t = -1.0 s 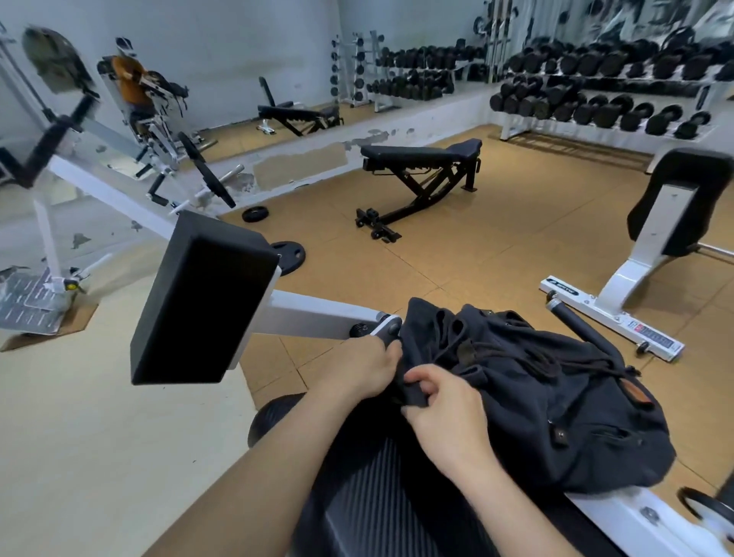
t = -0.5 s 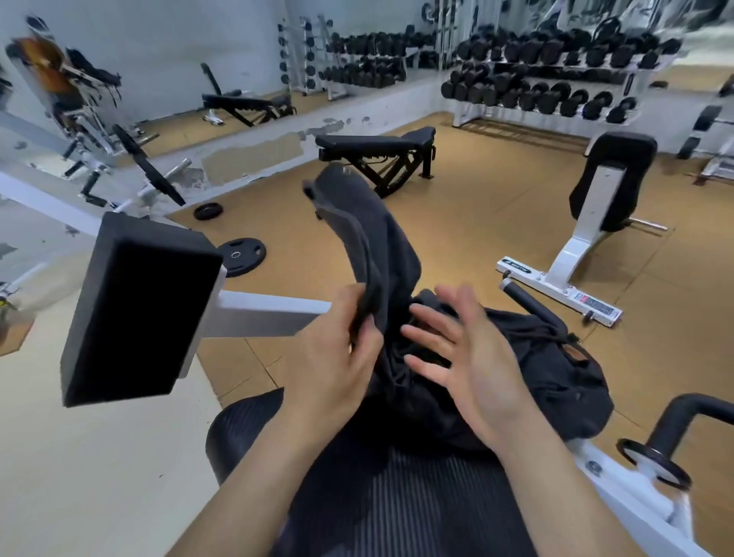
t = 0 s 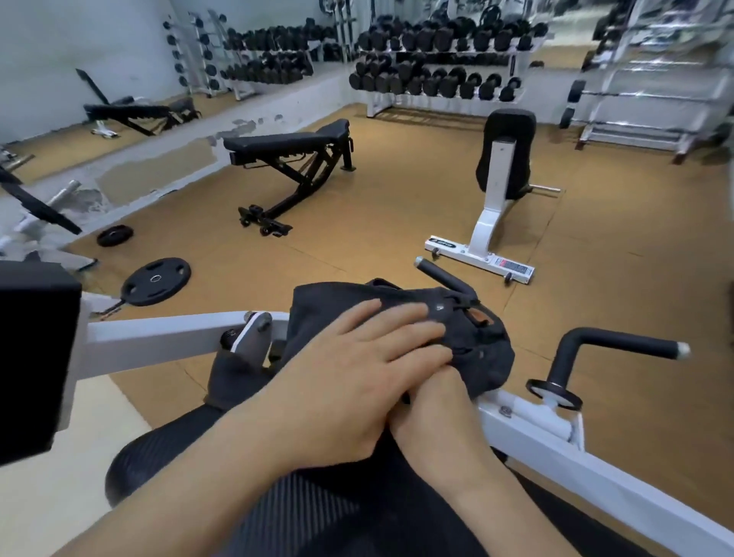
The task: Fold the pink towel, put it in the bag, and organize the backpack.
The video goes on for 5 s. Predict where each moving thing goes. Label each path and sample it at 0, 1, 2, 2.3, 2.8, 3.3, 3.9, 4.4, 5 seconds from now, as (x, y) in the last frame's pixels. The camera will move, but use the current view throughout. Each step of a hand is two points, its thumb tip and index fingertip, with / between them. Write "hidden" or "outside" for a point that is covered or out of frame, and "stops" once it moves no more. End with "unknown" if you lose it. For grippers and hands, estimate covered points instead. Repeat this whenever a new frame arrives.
dark canvas backpack: (384, 339) (394, 352) (397, 344) (397, 344) (397, 344) (385, 358) (394, 350) stops
left hand: (381, 391)/(439, 349) (437, 358)/(438, 366) (426, 350)/(429, 341) (427, 341)/(433, 331) (334, 293)/(360, 286) (358, 320)/(367, 319) (394, 251)/(398, 255) (370, 294)/(372, 288) (375, 287)/(384, 276)
right hand: (384, 375)/(374, 377) (407, 368)/(417, 366) (429, 360)/(419, 351) (425, 358)/(419, 348) (444, 372)/(440, 371) (393, 259)/(378, 265) (378, 293)/(385, 298) (375, 290)/(375, 287) (387, 285)/(390, 280)

